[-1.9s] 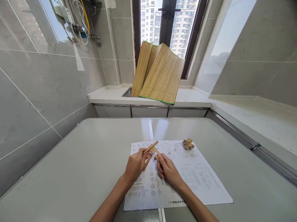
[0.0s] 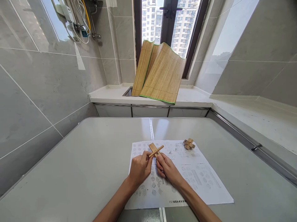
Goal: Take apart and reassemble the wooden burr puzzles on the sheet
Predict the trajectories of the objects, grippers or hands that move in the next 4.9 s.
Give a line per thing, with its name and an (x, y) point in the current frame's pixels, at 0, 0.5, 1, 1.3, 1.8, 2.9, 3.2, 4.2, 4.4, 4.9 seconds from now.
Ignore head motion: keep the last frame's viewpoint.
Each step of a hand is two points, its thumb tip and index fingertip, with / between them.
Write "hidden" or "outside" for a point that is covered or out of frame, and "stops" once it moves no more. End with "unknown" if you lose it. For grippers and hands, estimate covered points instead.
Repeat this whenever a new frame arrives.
brown three-plank wooden cross puzzle: (155, 151) (154, 151) (154, 150) (154, 150) (158, 151) (144, 154) (147, 152) (149, 154) (150, 154) (151, 156)
left hand: (152, 157)/(152, 156) (151, 156)/(151, 156) (152, 156)/(151, 154) (152, 156)/(152, 155) (148, 150)/(149, 148) (140, 143)/(142, 148) (141, 143)/(142, 150) (145, 147)/(146, 151) (145, 148)/(147, 152) (146, 150)/(148, 147)
right hand: (158, 155)/(157, 162) (159, 155)/(155, 159) (159, 155)/(155, 158) (159, 155)/(154, 157) (163, 152)/(163, 159) (143, 169)/(145, 151) (149, 159)/(153, 147) (149, 158)/(151, 149) (152, 154)/(153, 149) (155, 152)/(152, 150)

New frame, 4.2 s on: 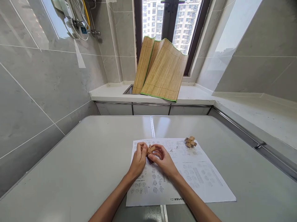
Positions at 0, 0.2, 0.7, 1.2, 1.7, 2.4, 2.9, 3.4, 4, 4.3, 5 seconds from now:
brown three-plank wooden cross puzzle: (150, 152) (151, 152) (152, 154) (153, 152) (153, 152) (159, 144) (177, 142) (182, 139) stops
left hand: (146, 145)/(147, 149) (146, 146)/(148, 149) (147, 147)/(149, 145) (152, 153)/(150, 143) (159, 162)/(152, 142) (157, 158)/(148, 138) (152, 154)/(151, 146) (150, 153)/(151, 147) (150, 152)/(151, 150) (148, 152)/(151, 152) (148, 156)/(150, 160)
right hand: (150, 155)/(152, 147) (153, 152)/(154, 147) (156, 149)/(153, 148) (158, 147)/(154, 148) (159, 147)/(153, 148) (159, 146)/(161, 145) (172, 143)/(181, 138) (177, 148)/(184, 142) (172, 153)/(172, 146) (172, 155)/(169, 154) (172, 155)/(168, 156)

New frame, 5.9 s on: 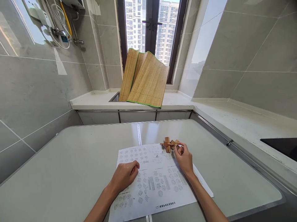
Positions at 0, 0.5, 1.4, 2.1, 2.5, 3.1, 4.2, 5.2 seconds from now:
pale blocky wooden burr puzzle: (175, 145) (176, 145) (166, 145) (145, 165) (146, 167) (145, 166) (145, 169) (148, 160)
left hand: (135, 168)/(138, 171) (135, 168)/(138, 171) (141, 167)/(143, 166) (151, 175)/(147, 158) (151, 174)/(145, 166) (152, 175)/(145, 162) (148, 177)/(146, 163) (130, 158)/(123, 151)
right hand: (175, 147)/(177, 145) (176, 147)/(177, 146) (169, 151)/(171, 149) (151, 169)/(149, 167) (152, 168)/(152, 167) (152, 169)/(147, 164) (154, 169)/(148, 166) (153, 163)/(152, 161)

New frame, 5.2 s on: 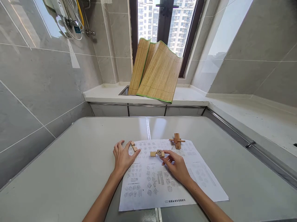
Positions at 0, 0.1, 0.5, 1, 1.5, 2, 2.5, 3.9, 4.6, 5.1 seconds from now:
pale blocky wooden burr puzzle: (158, 154) (158, 153) (158, 153) (158, 154) (158, 157) (157, 158) (160, 152) (155, 160) (139, 155) (128, 152)
pale notched wooden piece: hidden hidden hidden hidden hidden hidden (149, 155) (151, 159) (134, 150) (132, 147)
left hand: (138, 149)/(132, 142) (138, 150)/(130, 141) (151, 159)/(153, 152) (151, 156)/(150, 155) (151, 156)/(151, 157) (150, 156)/(149, 157) (149, 159)/(147, 161) (157, 178)/(155, 150) (138, 149)/(137, 142) (148, 157)/(152, 153)
right hand: (162, 157)/(161, 155) (162, 157)/(161, 155) (162, 157)/(161, 155) (160, 160)/(162, 150) (160, 165)/(161, 153) (159, 166)/(161, 152) (162, 157)/(162, 154) (157, 166)/(154, 161) (161, 163)/(157, 161) (175, 146)/(176, 145)

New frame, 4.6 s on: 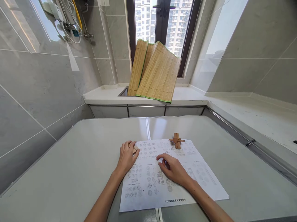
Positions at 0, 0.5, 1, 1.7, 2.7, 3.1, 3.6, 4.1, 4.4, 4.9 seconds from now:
brown three-plank wooden cross puzzle: (177, 141) (177, 141) (177, 141) (160, 152) (157, 157) (157, 161) (156, 162) (157, 161) stops
pale blocky wooden burr puzzle: (139, 156) (128, 153) stops
left hand: (139, 150)/(137, 143) (148, 158)/(151, 154) (149, 159)/(153, 158) (151, 156)/(151, 149) (151, 154)/(151, 155) (162, 179)/(155, 148) (161, 177)/(157, 152) (159, 172)/(157, 149) (162, 175)/(153, 146) (161, 173)/(152, 147)
right hand: (161, 164)/(158, 161) (174, 146)/(176, 145) (179, 143)/(180, 142) (169, 149)/(168, 154) (164, 155)/(162, 155) (163, 156)/(161, 157) (162, 158)/(161, 159) (163, 160)/(162, 158) stops

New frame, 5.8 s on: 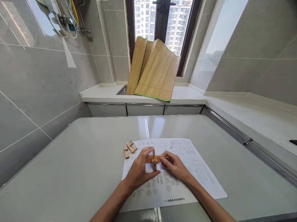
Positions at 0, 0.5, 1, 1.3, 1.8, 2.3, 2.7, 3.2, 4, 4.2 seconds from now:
brown three-plank wooden cross puzzle: (155, 160) (155, 160) (154, 161) (154, 160) (155, 162) (156, 163) (155, 161) (151, 154) (160, 157) (157, 153)
left hand: (157, 172)/(154, 150) (159, 175)/(155, 148) (159, 175)/(155, 151) (159, 175)/(155, 151) (162, 180)/(154, 152) (162, 181)/(156, 152) (161, 177)/(156, 153) (148, 155)/(155, 150) (167, 169)/(157, 147) (166, 166)/(155, 143)
right hand: (161, 157)/(162, 162) (163, 157)/(162, 162) (162, 157)/(162, 162) (163, 157)/(162, 162) (162, 158)/(165, 164) (162, 161)/(167, 169) (163, 159)/(165, 168) (162, 160)/(159, 161) (162, 165)/(164, 171) (163, 160)/(161, 159)

